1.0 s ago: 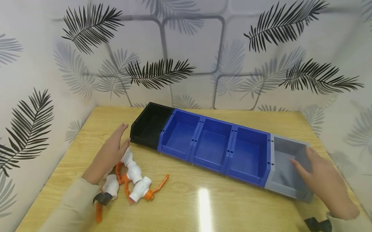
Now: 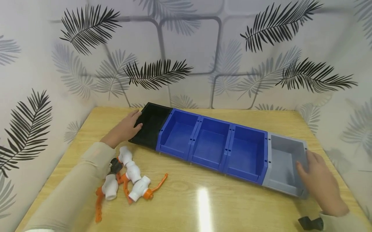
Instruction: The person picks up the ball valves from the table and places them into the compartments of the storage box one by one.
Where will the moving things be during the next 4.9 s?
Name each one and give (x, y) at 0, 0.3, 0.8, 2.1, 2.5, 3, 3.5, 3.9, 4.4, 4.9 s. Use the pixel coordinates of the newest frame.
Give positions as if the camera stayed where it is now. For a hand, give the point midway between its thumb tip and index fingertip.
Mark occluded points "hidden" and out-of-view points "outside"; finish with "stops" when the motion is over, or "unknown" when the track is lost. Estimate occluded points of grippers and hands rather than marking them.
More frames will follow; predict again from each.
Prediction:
black, blue and gray five-compartment storage box: (212, 146) (211, 145) (211, 145) (210, 140) (207, 138) (203, 135) (199, 133) (197, 132) stops
left hand: (146, 118) (150, 117) (149, 114) (145, 115) (142, 115) (137, 116) (133, 117) stops
right hand: (294, 153) (292, 151) (292, 148) (285, 138) (280, 134) (273, 128) (267, 124) (264, 122) stops

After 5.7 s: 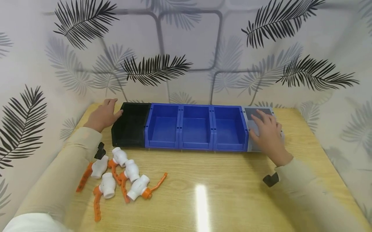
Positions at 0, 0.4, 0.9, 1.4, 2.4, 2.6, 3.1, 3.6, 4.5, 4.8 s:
white ball valve with orange handle: (141, 189) (141, 189) (141, 189) (141, 189) (141, 189) (141, 189) (141, 189) (141, 189) (141, 189) (149, 187)
right hand: (246, 122) (213, 144) (189, 164) (172, 176) (164, 178) (163, 181) (161, 186) (161, 187) (165, 184) (170, 184)

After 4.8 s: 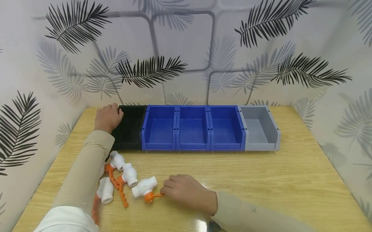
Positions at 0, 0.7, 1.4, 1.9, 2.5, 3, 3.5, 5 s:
white ball valve with orange handle: (146, 190) (174, 181) (193, 166) (208, 163) (226, 148) (243, 141) (255, 134) (254, 121)
right hand: (168, 186) (192, 178) (208, 167) (223, 163) (239, 154) (254, 151) (262, 146) (252, 131)

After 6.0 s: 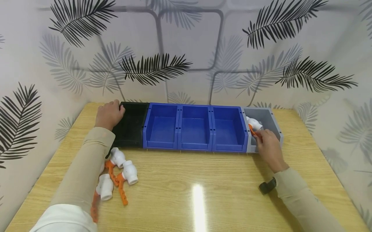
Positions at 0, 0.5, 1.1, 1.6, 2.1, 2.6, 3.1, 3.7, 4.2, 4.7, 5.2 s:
right hand: (251, 134) (250, 133) (249, 133) (248, 135) (248, 136) (248, 136) (248, 134) (246, 128) (219, 141) (190, 160) (171, 178)

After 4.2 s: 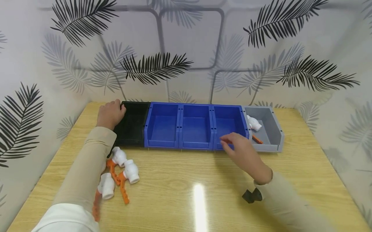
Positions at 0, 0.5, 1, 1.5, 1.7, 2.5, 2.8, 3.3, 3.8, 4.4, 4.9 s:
right hand: (219, 140) (190, 159) (172, 177) (155, 191) (150, 193) (136, 189) (133, 193) (134, 191) (142, 188) (145, 180) (149, 177)

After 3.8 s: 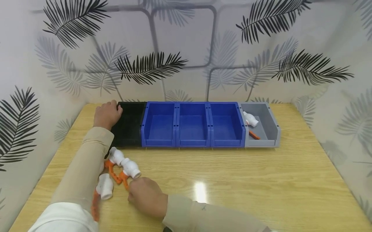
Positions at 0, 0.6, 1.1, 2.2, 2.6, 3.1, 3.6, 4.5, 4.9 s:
white ball valve with orange handle: (128, 170) (131, 170) (132, 170) (148, 155) (164, 137) (198, 117) (221, 112) (220, 117) (219, 119)
right hand: (140, 188) (143, 180) (147, 177) (162, 164) (174, 150) (200, 132) (219, 125) stops

